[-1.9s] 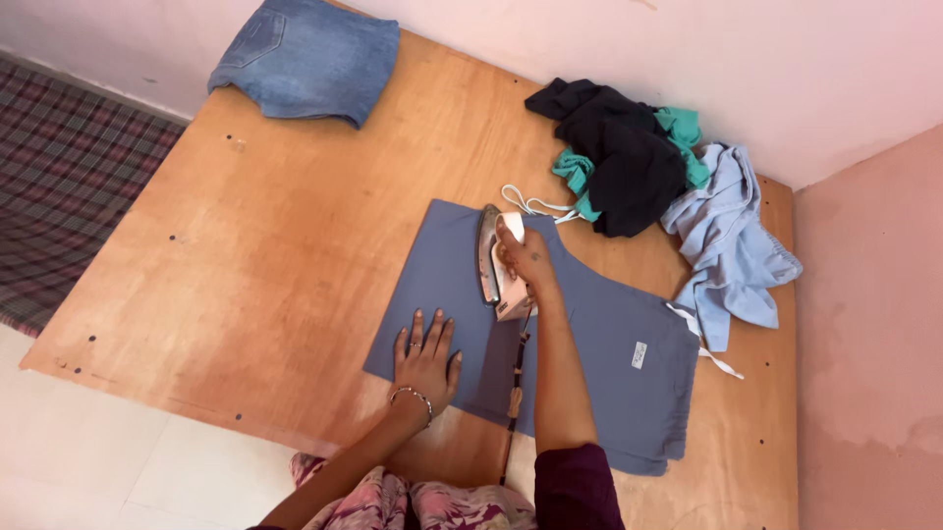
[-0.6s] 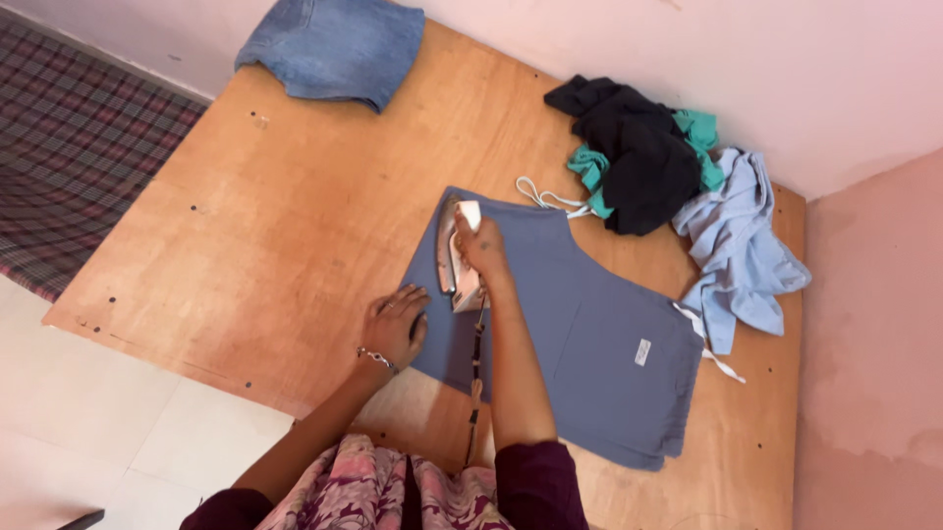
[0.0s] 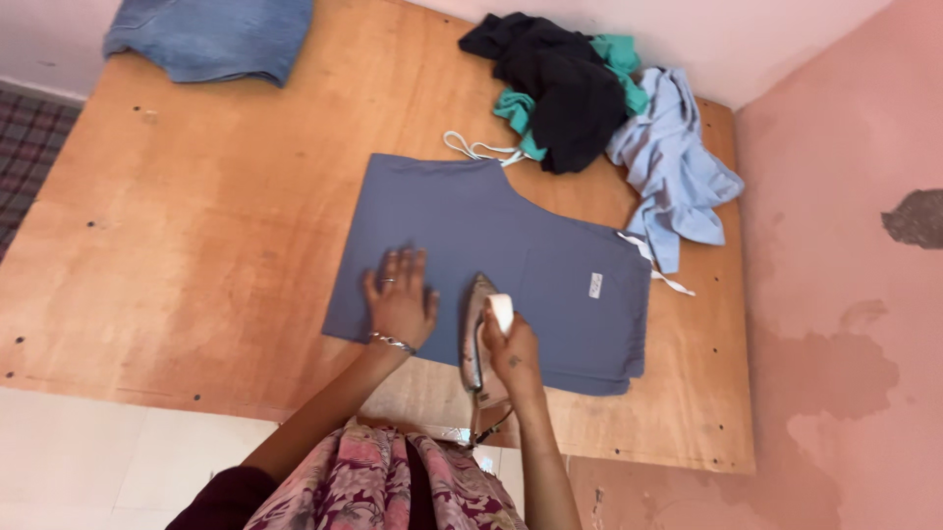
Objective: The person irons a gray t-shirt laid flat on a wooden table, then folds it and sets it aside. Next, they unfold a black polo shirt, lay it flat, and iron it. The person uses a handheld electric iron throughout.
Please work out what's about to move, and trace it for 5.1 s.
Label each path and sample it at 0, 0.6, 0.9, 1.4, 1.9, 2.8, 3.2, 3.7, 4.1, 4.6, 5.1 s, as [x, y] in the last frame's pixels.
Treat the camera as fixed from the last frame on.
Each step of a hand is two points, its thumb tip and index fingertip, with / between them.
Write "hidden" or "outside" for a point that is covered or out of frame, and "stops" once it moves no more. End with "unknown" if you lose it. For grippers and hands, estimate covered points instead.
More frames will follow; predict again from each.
electric iron with white handle: [488, 339] [626, 351] [637, 333] [627, 326] [586, 340] [608, 292] [577, 261] [504, 220] [491, 227] [471, 241] [462, 202]
left hand: [433, 291]/[419, 247] [466, 303]/[459, 265] [464, 301]/[456, 264] [467, 303]/[461, 266] [468, 301]/[462, 265] [465, 298]/[458, 263] [462, 300]/[453, 263] [457, 298]/[448, 259] [458, 281]/[451, 244] [425, 303]/[414, 265] [421, 288]/[410, 261]
right hand: [488, 310]/[487, 326] [650, 313]/[640, 339] [660, 290]/[642, 317] [642, 286]/[633, 313] [594, 313]/[590, 335] [606, 266]/[611, 277] [568, 248]/[574, 253] [489, 198]/[499, 205] [472, 202]/[486, 221] [456, 213]/[471, 218] [451, 172]/[454, 189]

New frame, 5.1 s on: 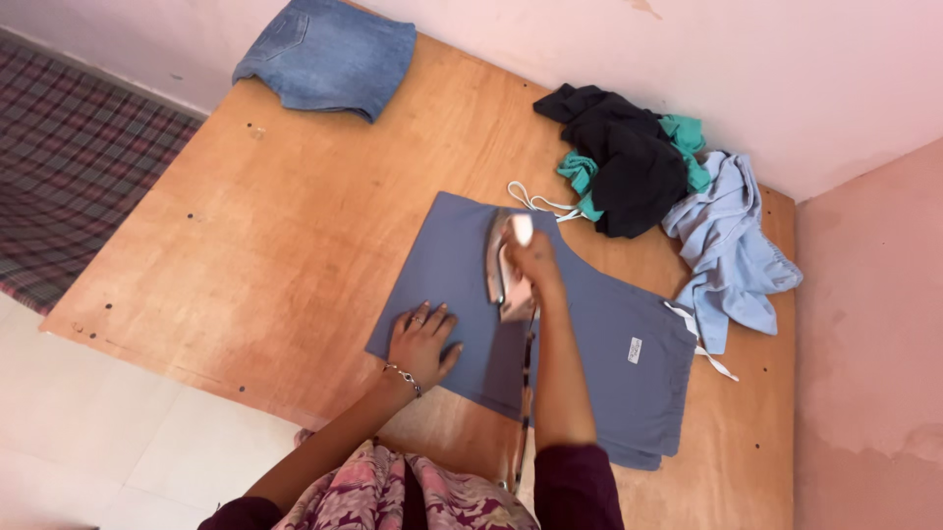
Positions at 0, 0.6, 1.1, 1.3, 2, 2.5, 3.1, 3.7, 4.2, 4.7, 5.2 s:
electric iron with white handle: [511, 265] [465, 280] [504, 261] [515, 268] [490, 295] [504, 381] [635, 425] [627, 412] [569, 341] [549, 305] [504, 311]
left hand: [459, 347]/[452, 317] [436, 328]/[424, 294] [437, 323]/[426, 290] [436, 323]/[426, 291] [423, 314]/[421, 283] [418, 319]/[424, 292] [421, 322]/[425, 295] [435, 325]/[428, 295] stops
right hand: [504, 235]/[505, 251] [448, 252]/[462, 251] [501, 230]/[509, 242] [509, 234]/[519, 261] [484, 264]/[488, 281] [495, 358]/[510, 363] [651, 394]/[652, 420] [636, 380]/[631, 402] [565, 308]/[571, 334] [541, 273]/[546, 294] [489, 285]/[500, 302]

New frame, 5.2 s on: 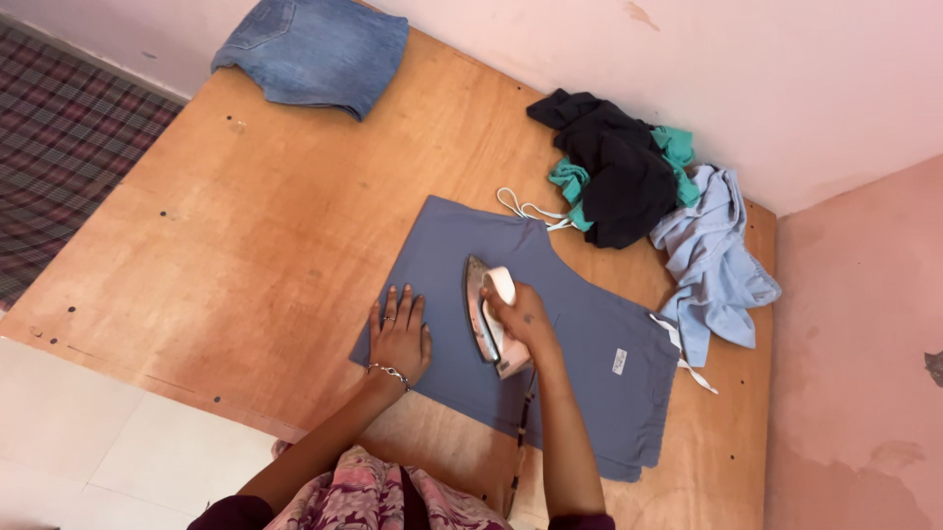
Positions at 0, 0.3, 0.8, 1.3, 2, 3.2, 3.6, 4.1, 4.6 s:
electric iron with white handle: [497, 315] [483, 273] [436, 288] [444, 244] [426, 353] [435, 369] [554, 408] [621, 457] [637, 416]
left hand: [425, 329]/[419, 297] [425, 323]/[419, 292] [403, 331]/[405, 305] [403, 325]/[405, 309] [393, 299]/[388, 280] [373, 268]/[400, 276] [438, 313]/[414, 281] [499, 387]/[503, 349] unknown
right hand: [482, 288]/[493, 305] [470, 244]/[481, 261] [424, 265]/[435, 265] [432, 217]/[438, 233] [413, 328]/[421, 325] [426, 361]/[431, 349] [558, 390]/[564, 393] [645, 431]/[634, 455] [658, 385]/[651, 405]

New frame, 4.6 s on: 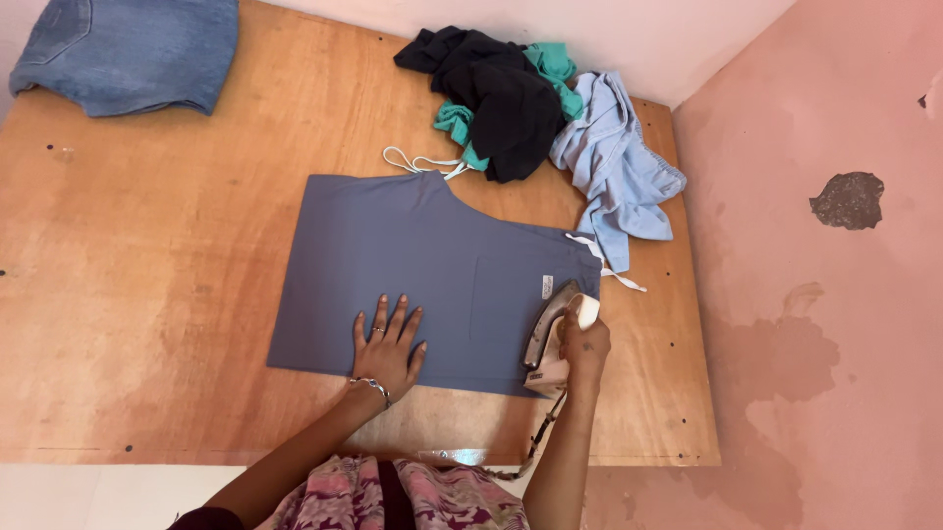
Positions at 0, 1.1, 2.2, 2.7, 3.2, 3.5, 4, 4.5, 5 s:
electric iron with white handle: [557, 339] [539, 308] [540, 291] [454, 304] [536, 289] [557, 328] [501, 360] [433, 312] [430, 220]
right hand: [569, 304]/[568, 325] [538, 277]/[540, 300] [542, 259]/[541, 280] [443, 282]/[447, 290] [538, 259]/[552, 266] [562, 298]/[561, 320] [493, 349]/[494, 352] [421, 293]/[429, 294] [425, 179]/[439, 197]

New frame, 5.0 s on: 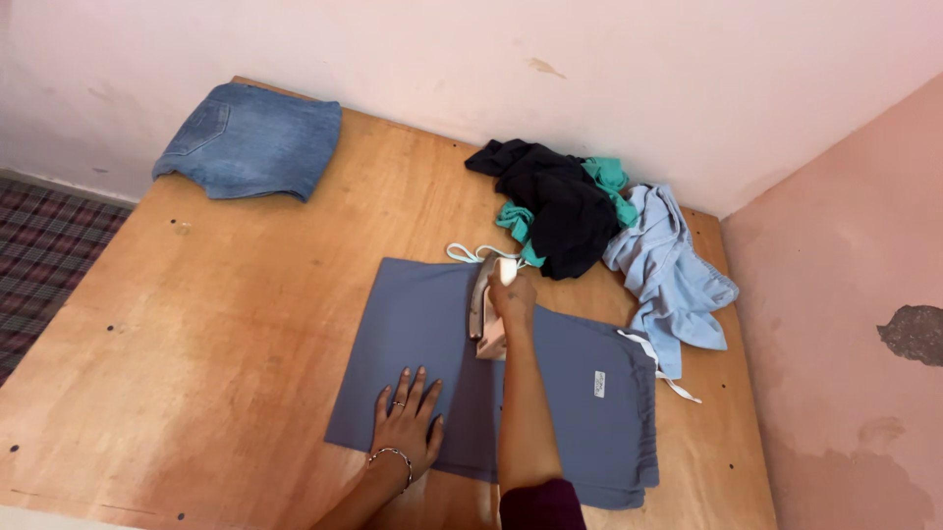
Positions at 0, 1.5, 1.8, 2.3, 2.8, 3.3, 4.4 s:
electric iron with white handle: [494, 306] [472, 304] [450, 329] [442, 312] [434, 310] [420, 319] [400, 344]
left hand: [437, 420]/[435, 380] [438, 417]/[436, 379] [436, 418]/[434, 380] [438, 415]/[436, 376] [437, 414]/[434, 377] [439, 413]/[436, 375] [417, 414]/[422, 402]
right hand: [492, 267]/[504, 284] [464, 281]/[466, 293] [441, 314]/[447, 320] [430, 297]/[436, 306] [424, 293]/[429, 301] [410, 303]/[416, 307] [393, 337]/[397, 335]

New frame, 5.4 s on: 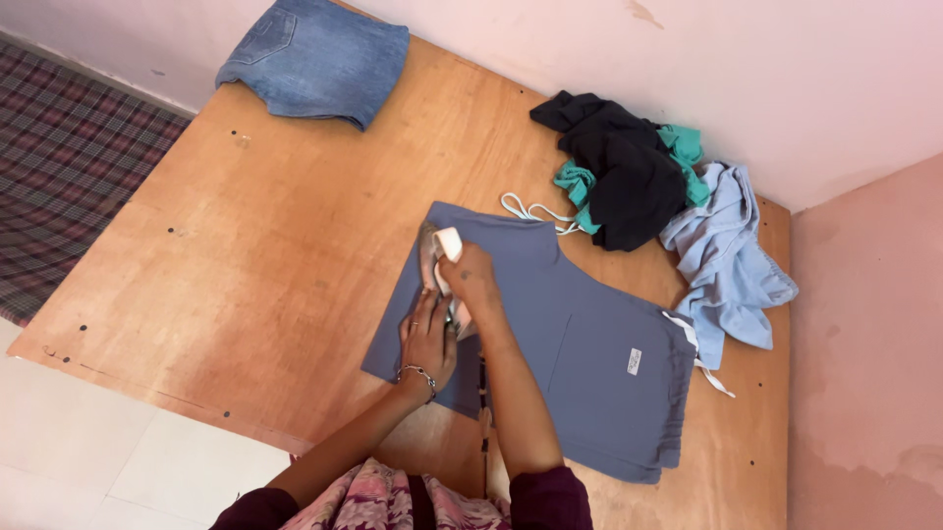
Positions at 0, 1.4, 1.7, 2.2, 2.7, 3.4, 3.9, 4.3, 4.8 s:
electric iron with white handle: [445, 278] [571, 340] [575, 309] [588, 359] [631, 392] [647, 434] [658, 417] [645, 443] [661, 440]
left hand: [447, 332]/[445, 295] [462, 334]/[457, 302] [462, 333]/[457, 301] [478, 345]/[470, 308] [547, 394]/[552, 359] [547, 397]/[552, 363] [594, 456]/[631, 446] outside outside
right hand: [442, 255]/[453, 250] [575, 318]/[579, 324] [580, 281]/[581, 300] [595, 336]/[596, 342] [642, 369]/[644, 378] [660, 416]/[662, 429] [672, 398]/[669, 412] [656, 424]/[654, 444] [674, 425]/[670, 442]

